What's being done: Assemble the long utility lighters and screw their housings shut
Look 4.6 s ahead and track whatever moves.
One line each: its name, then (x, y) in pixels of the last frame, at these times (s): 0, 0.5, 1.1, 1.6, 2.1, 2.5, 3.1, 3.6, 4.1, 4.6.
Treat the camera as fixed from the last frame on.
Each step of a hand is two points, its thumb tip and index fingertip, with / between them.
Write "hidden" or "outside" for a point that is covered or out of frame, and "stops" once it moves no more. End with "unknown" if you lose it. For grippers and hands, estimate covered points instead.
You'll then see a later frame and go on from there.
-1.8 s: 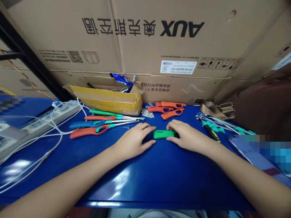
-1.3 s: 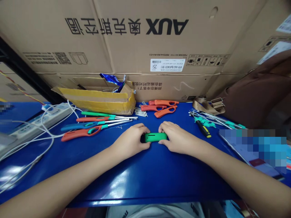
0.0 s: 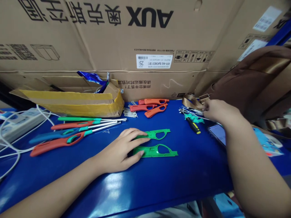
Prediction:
green lighter housing half: (155, 152) (154, 152) (147, 146) (145, 141) stops
metal lighter barrel with wires: hidden (201, 111) (158, 129) (159, 128) (160, 129) (161, 130) (161, 133) (166, 136) stops
left hand: (142, 152)/(153, 141) (144, 158)/(153, 148) (142, 152)/(142, 143) (136, 146)/(133, 140) (136, 131)/(137, 136) (138, 130)/(136, 136) (140, 132)/(139, 131) (141, 133)/(139, 133) (140, 136)/(140, 135) (137, 140)/(141, 139)
right hand: (205, 113)/(202, 111) (204, 112)/(203, 111) (159, 132)/(157, 133) (159, 130)/(158, 129) (157, 131)/(155, 129) (155, 134)/(157, 133) (155, 134)/(154, 134) (160, 138)/(158, 135) (163, 137)/(163, 142) (160, 137)/(161, 141)

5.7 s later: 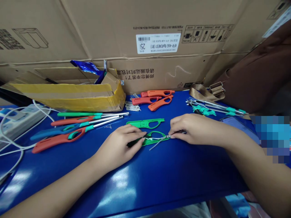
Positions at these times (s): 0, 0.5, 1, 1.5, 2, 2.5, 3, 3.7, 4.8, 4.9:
green lighter housing half: (148, 140) (148, 140) (147, 138) (146, 138) (146, 139) (146, 142) (147, 145) (148, 145) (147, 148) (147, 148)
right hand: (174, 135)/(171, 140) (173, 133)/(175, 140) (166, 134)/(167, 135) (164, 134)/(163, 136) (164, 143)/(165, 146) (157, 139)/(156, 139) (153, 140)/(150, 139) (161, 139)/(152, 140) (163, 141)/(151, 142) (162, 141)/(150, 142)

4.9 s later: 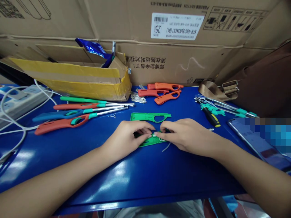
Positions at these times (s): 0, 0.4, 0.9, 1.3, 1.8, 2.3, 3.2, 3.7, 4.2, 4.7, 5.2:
metal lighter barrel with wires: (182, 134) (184, 133) (188, 133) (188, 133) (188, 133) (185, 131) (181, 132) (179, 133) stops
teal plastic trigger: hidden hidden hidden (205, 106) (202, 98) (165, 133) (161, 134) (160, 134) (160, 136) stops
left hand: (148, 135)/(155, 132) (149, 134)/(156, 129) (151, 133)/(154, 134) (155, 141)/(146, 143) (151, 132)/(155, 131) (153, 136)/(156, 134) (152, 135)/(157, 134) (151, 136)/(156, 135) stops
right hand: (168, 136)/(155, 135) (168, 128)/(158, 125) (215, 111)/(208, 102) (213, 108)/(208, 105) (207, 99)/(207, 99) (177, 133)/(177, 136) (171, 133)/(174, 138) (168, 134)/(173, 138) (168, 136)/(171, 139) (169, 135)/(172, 139) (168, 137)/(171, 142)

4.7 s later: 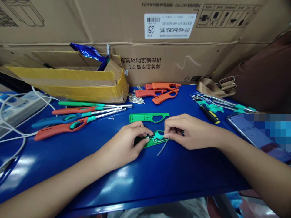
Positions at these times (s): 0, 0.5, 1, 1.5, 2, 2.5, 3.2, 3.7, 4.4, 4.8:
green lighter housing half: (151, 142) (151, 141) (151, 141) (152, 140) (151, 138) (153, 136) (152, 138) (152, 140) (152, 137) (152, 136)
left hand: (148, 138)/(155, 138) (148, 137)/(155, 137) (147, 137)/(154, 134) (150, 140)/(162, 137) (146, 138)/(159, 137) (148, 142)/(160, 140) (151, 145)/(158, 142) (151, 144)/(157, 143) (152, 140)/(156, 141) (152, 141)/(158, 141)
right hand: (167, 135)/(170, 139) (166, 136)/(170, 142) (168, 138)/(170, 144) (165, 136)/(171, 142) (165, 142)/(164, 143) (168, 136)/(170, 140) (167, 137)/(167, 139) stops

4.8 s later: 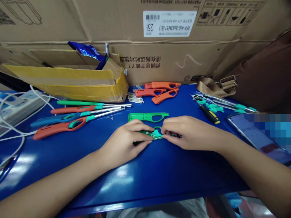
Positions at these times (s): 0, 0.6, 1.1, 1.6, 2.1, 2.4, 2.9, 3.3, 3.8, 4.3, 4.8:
metal lighter barrel with wires: (175, 134) (176, 132) (178, 132) (178, 132) (182, 131) (186, 131) (185, 130) stops
small white valve with clear tube: hidden hidden hidden (140, 100) (151, 110) (143, 127) (144, 131) (147, 130) (151, 135) stops
left hand: (151, 141)/(156, 141) (136, 115)/(139, 110) (136, 105)/(139, 103) (136, 103)/(139, 101) (152, 115)/(148, 114) (151, 133)/(144, 130) (148, 134)/(151, 126) (151, 134)/(158, 130) (149, 136)/(157, 134) stops
right hand: (166, 136)/(166, 139) (168, 133)/(170, 137) (166, 135)/(170, 136) (167, 134)/(169, 136) (165, 137)/(163, 135) (162, 139)/(159, 140) (158, 136)/(159, 137) stops

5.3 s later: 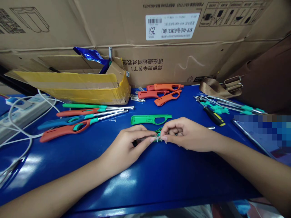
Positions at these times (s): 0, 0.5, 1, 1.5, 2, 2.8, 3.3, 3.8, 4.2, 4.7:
small white valve with clear tube: (156, 139) (157, 139) (158, 139) (157, 140) (153, 134) stops
left hand: (155, 138)/(160, 138) (155, 139)/(160, 138) (157, 139)/(160, 138) (157, 140)/(162, 137) (153, 135)/(156, 132) (155, 136)/(159, 134) stops
right hand: (161, 140)/(163, 142) (161, 140)/(164, 143) (161, 140)/(163, 143) (161, 143)/(163, 143) (165, 129)/(164, 131) (159, 135)/(161, 140) (159, 132)/(163, 140) (160, 134)/(160, 138) (158, 135)/(158, 138) (159, 133)/(158, 136)

